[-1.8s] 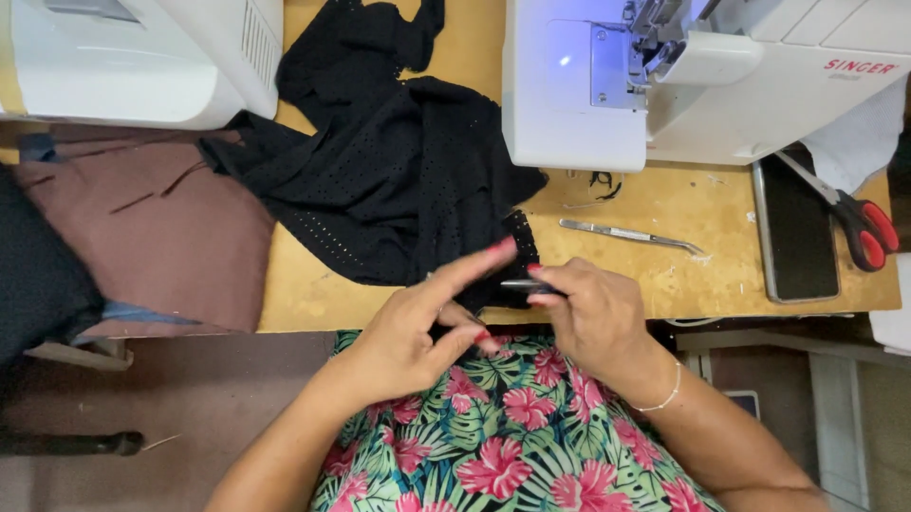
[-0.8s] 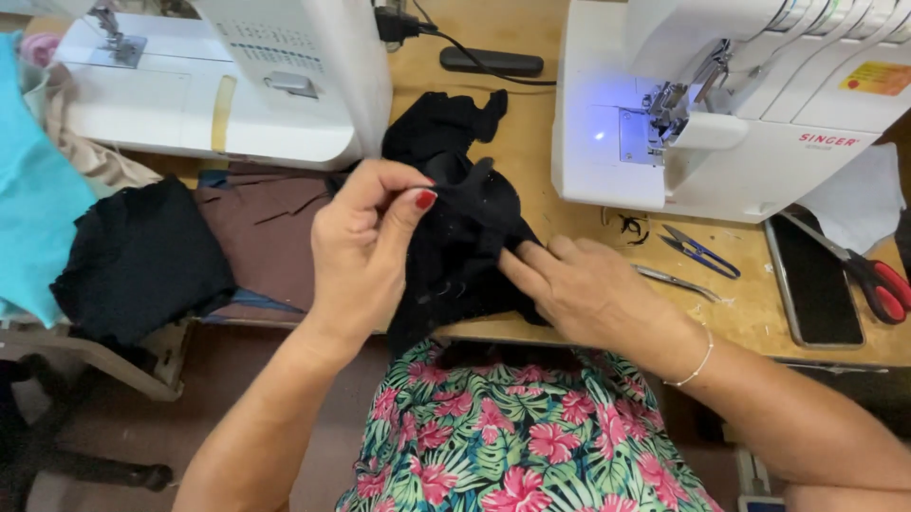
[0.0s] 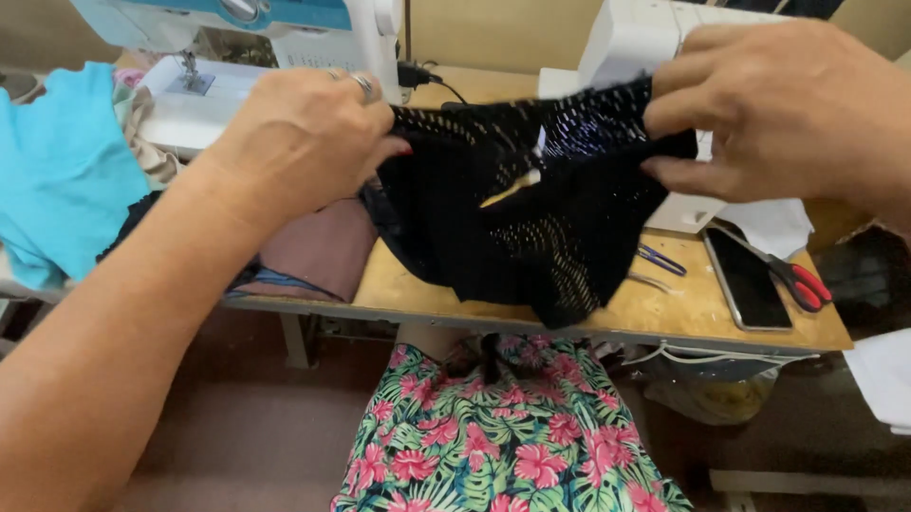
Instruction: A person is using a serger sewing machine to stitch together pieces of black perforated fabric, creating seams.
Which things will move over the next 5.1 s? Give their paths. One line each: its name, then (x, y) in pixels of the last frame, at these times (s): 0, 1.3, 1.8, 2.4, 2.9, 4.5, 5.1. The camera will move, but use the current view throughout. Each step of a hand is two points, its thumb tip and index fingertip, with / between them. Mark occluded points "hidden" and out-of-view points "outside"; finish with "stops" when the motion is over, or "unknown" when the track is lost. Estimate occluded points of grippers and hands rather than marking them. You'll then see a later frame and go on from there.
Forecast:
black perforated garment: (520, 199) (472, 208) (444, 266) (449, 289) (474, 218) stops
black perforated fabric strip: (478, 157) (478, 157) (478, 157) (478, 157) (475, 174) (449, 151) (435, 270)
left hand: (409, 145)/(368, 132) (377, 214)/(384, 212) (363, 242)/(358, 247) (376, 277)/(370, 262) (401, 305)/(405, 304) unknown
right hand: (656, 172)/(681, 147) (590, 134)/(591, 119) (515, 238)/(516, 235) (513, 280)/(499, 279) (492, 177)/(488, 176) (452, 234)/(433, 233) (497, 325)/(483, 307)

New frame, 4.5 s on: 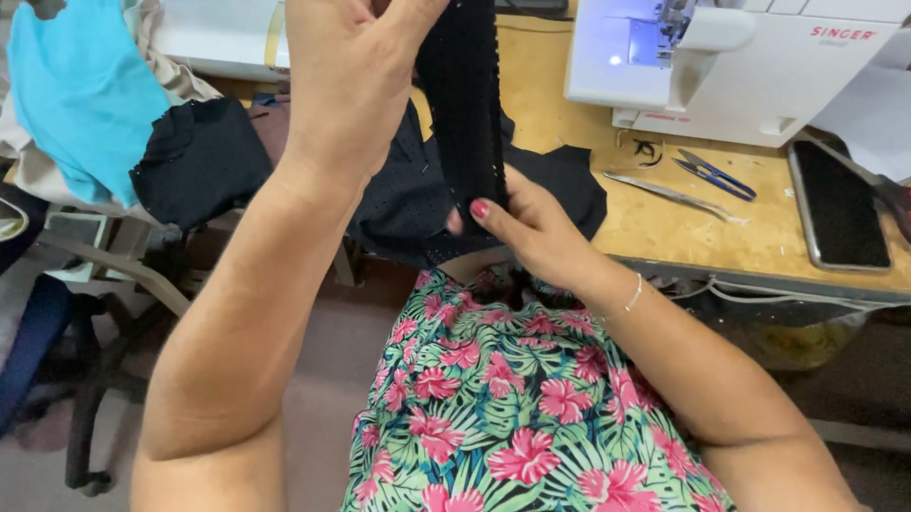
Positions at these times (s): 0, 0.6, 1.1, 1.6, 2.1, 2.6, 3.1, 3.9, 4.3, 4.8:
black perforated garment: (455, 199) (455, 199) (455, 199) (455, 199) (503, 245) (515, 233) (519, 225) (512, 241) (476, 220) (476, 220)
black perforated fabric strip: (464, 107) (459, 243) (454, 250) (502, 207) (459, 241) (459, 241) (459, 241) (459, 241) (459, 241) (445, 257)
right hand: (477, 208)/(457, 203) (533, 308)/(519, 283) (525, 325)/(513, 290) (561, 207)/(561, 204) (566, 221)/(574, 203) (591, 233)/(612, 223) (597, 235)/(591, 230) (622, 216)/(627, 215) (527, 291)/(536, 280) (482, 305)/(506, 286)

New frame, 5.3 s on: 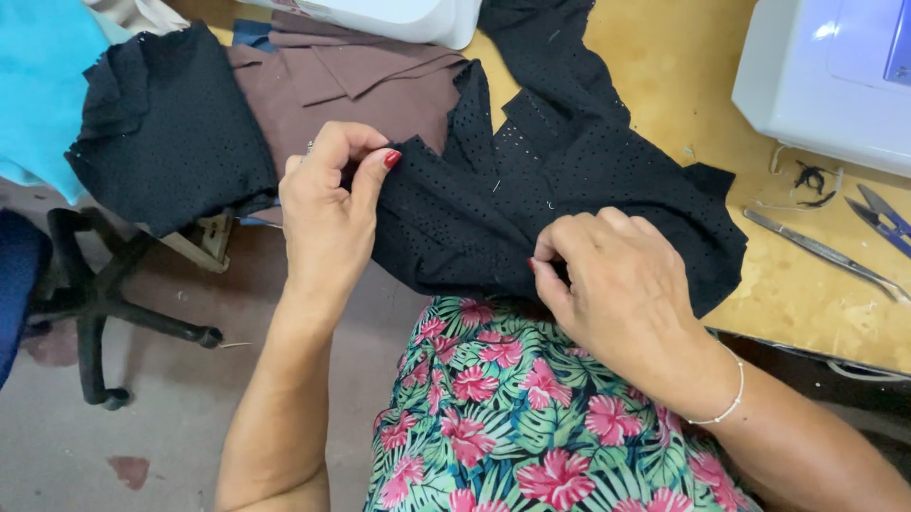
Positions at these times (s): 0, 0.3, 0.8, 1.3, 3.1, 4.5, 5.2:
black perforated fabric strip: (470, 220) (462, 216) (440, 326) (358, 250) (261, 128) (457, 137) (475, 125)
left hand: (385, 152)/(383, 152) (400, 178)/(401, 178) (359, 301)/(341, 287) (284, 229)/(264, 198) outside (390, 79)/(404, 71) (463, 244)/(445, 132)
right hand: (538, 259)/(555, 260) (502, 279)/(522, 187) (478, 397)/(439, 339) (414, 233)/(397, 232) (434, 206)/(448, 211) (523, 222)/(505, 194) (569, 143)/(553, 133)

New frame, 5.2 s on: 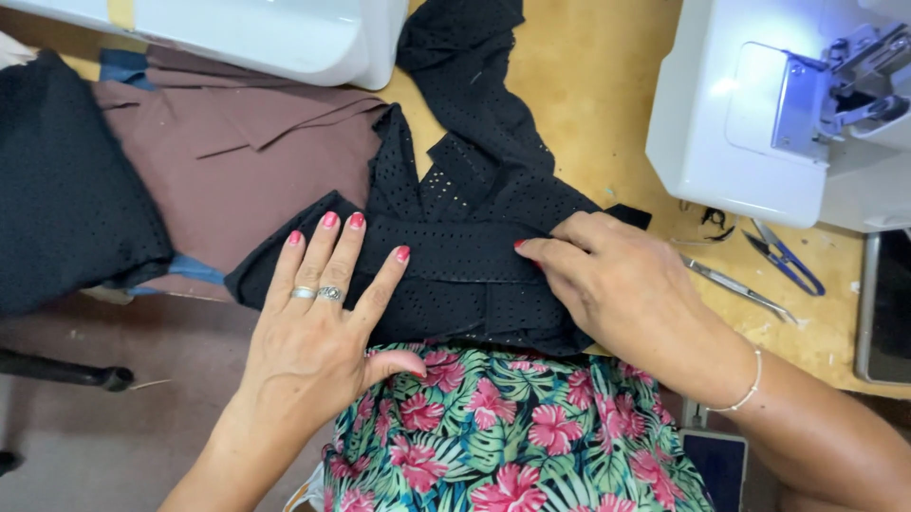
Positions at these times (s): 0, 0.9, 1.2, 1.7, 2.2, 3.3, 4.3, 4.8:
black perforated fabric strip: (441, 252) (444, 252) (444, 253) (442, 251) (507, 241) (524, 253) (525, 245) (536, 261)
left hand: (433, 373)/(405, 251) (536, 390)/(496, 266) (535, 385)/(495, 266) (532, 378)/(493, 263) (518, 278)/(501, 221) (536, 233)/(541, 229) (517, 214)/(530, 210) (536, 237)/(554, 236)
right hand: (544, 260)/(525, 248) (535, 194)/(535, 139) (535, 195)/(537, 141) (526, 218)/(525, 153) (551, 223)/(549, 161) (561, 232)/(558, 234) (556, 271)/(563, 266) (567, 231)/(574, 234)

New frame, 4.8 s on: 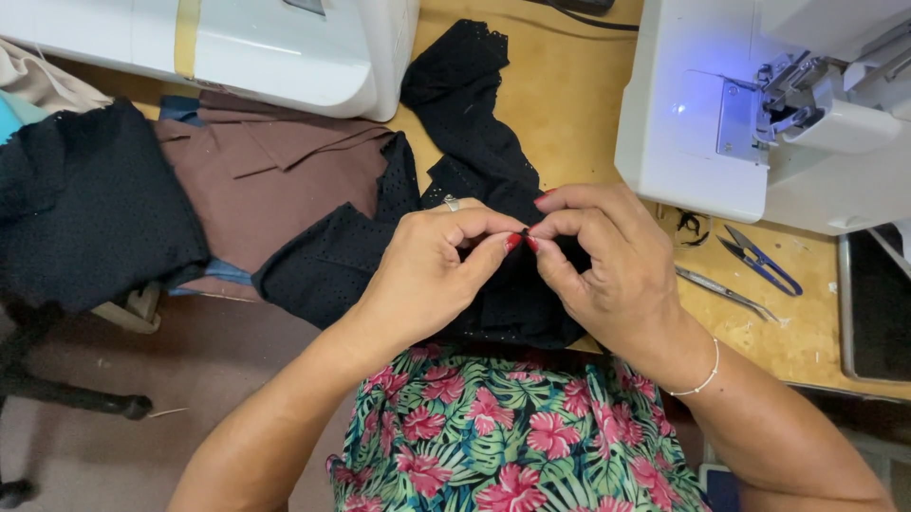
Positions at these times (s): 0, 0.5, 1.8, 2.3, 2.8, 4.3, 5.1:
black perforated fabric strip: (515, 256) (504, 265) (423, 306) (420, 300) (419, 299) (439, 249) (426, 248)
left hand: (514, 234)/(531, 235) (523, 268)/(515, 241) (326, 244)/(318, 220) (329, 211)/(314, 208) (318, 212)/(336, 213) (448, 333)/(389, 236) (513, 376)/(477, 257)
right hand: (540, 228)/(547, 231) (533, 264)/(532, 247) (539, 397)/(510, 394) (509, 379)/(485, 369) (508, 374)/(483, 364) (549, 260)/(523, 251) (504, 186)/(490, 165)

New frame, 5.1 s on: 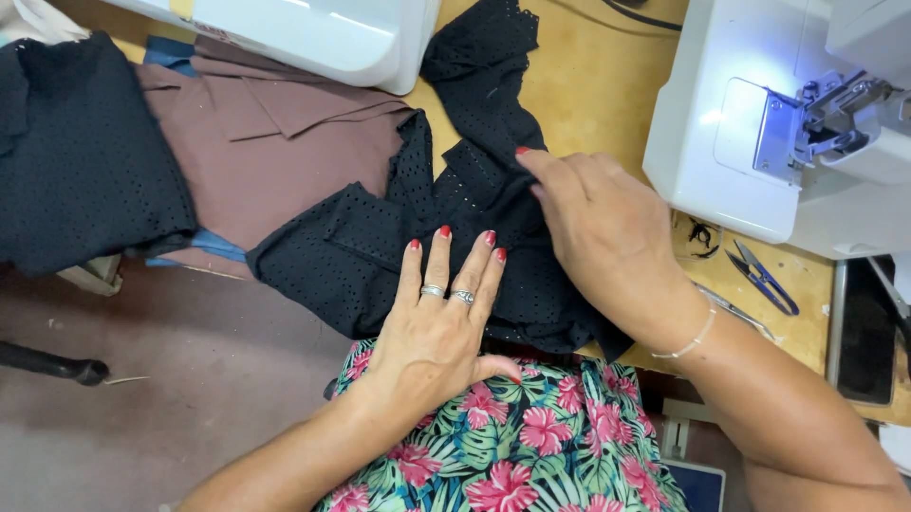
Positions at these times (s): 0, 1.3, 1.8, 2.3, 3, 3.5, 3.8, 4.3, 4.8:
black perforated fabric strip: (448, 239) (456, 235) (520, 210) (530, 206) (595, 220) (597, 225) (627, 237) (638, 268) (578, 298)
left hand: (524, 377)/(500, 252) (533, 359)/(501, 245) (520, 219)/(522, 207) (541, 204)/(497, 211) (601, 243)/(602, 230) (593, 248)/(595, 203) (592, 263)/(572, 257) (616, 292)/(604, 270) (511, 290)/(497, 280)
right hand: (541, 181)/(529, 157) (532, 210)/(522, 157) (542, 217)/(539, 158) (734, 298)/(741, 266) (623, 249)/(605, 161) (603, 251)/(606, 191) (625, 251)/(629, 208) (650, 267)/(646, 221) (667, 314)/(652, 295)

